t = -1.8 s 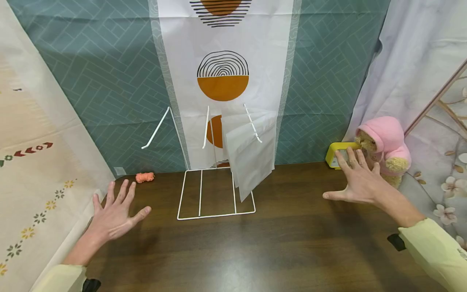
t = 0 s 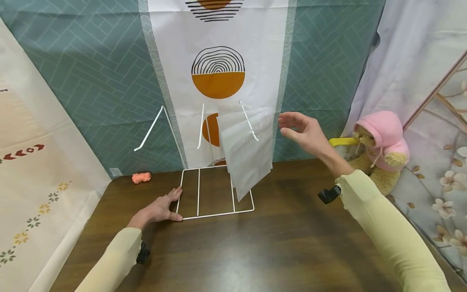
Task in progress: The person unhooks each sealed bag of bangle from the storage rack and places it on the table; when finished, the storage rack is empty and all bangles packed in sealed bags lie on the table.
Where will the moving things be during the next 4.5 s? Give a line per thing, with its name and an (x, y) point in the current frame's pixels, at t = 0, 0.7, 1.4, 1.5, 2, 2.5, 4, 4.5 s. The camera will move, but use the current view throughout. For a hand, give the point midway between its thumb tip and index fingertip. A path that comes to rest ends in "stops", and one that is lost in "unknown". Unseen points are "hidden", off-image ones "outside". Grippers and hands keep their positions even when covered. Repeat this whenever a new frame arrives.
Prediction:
sealed bag with white bangle: (250, 157) (251, 157) (254, 156) (254, 156) (254, 157) (256, 158) (280, 167) (314, 168)
right hand: (279, 124) (269, 119) (264, 127) (264, 128) (261, 130) (261, 130) (293, 134) (333, 137)

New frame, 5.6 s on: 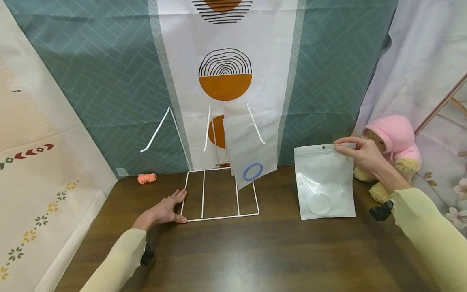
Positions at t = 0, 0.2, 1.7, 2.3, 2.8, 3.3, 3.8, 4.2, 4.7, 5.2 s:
sealed bag with white bangle: (325, 182) (319, 180) (315, 186) (315, 189) (316, 198) stops
right hand: (335, 147) (326, 147) (316, 160) (319, 169) (310, 164) (289, 131) (283, 118) (281, 116) (279, 118) (271, 123)

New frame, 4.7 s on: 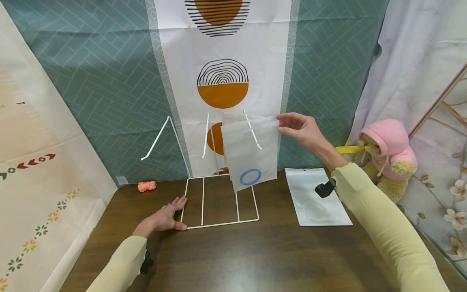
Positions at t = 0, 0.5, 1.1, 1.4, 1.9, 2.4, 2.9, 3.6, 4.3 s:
sealed bag with blue bangle: (252, 156) (256, 158) (256, 158) (255, 159) (254, 161) (256, 161) (258, 166) (259, 170) (262, 176)
right hand: (276, 124) (268, 129) (260, 131) (257, 132) (257, 133) (258, 134) (261, 137) (264, 141) (267, 145)

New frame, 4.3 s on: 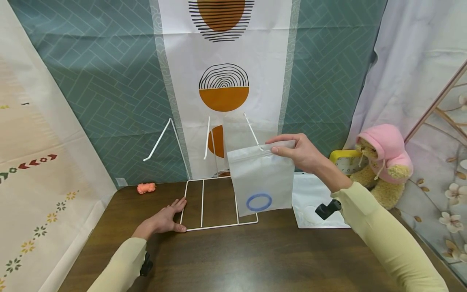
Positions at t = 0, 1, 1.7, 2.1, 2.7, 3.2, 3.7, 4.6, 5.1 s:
sealed bag with blue bangle: (262, 178) (276, 185) (317, 199) (349, 208) (398, 242) (385, 253) (379, 255) (377, 264) (377, 271)
right hand: (267, 148) (284, 151) (330, 167) (367, 180) (415, 209) (398, 209) (381, 212) (372, 226) (372, 233)

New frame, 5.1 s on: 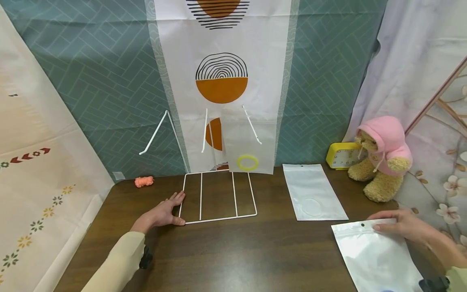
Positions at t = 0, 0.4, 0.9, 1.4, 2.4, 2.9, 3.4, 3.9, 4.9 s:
right hand: (370, 225) (370, 227) (367, 225) (364, 222) (343, 198) (321, 173) (294, 144) (283, 127) (276, 123)

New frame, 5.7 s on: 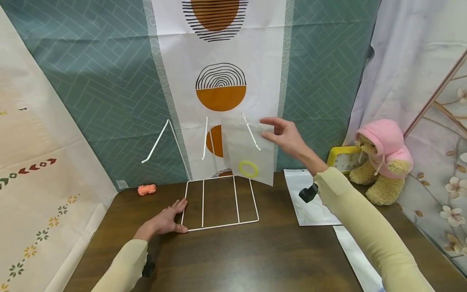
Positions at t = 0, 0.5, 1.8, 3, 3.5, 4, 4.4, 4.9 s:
sealed bag with yellow bangle: (251, 152) (250, 153) (252, 155) (258, 167) (260, 172) (262, 176) (264, 178) (269, 182)
right hand: (260, 128) (254, 126) (253, 127) (261, 138) (264, 142) (266, 145) (269, 147) (275, 150)

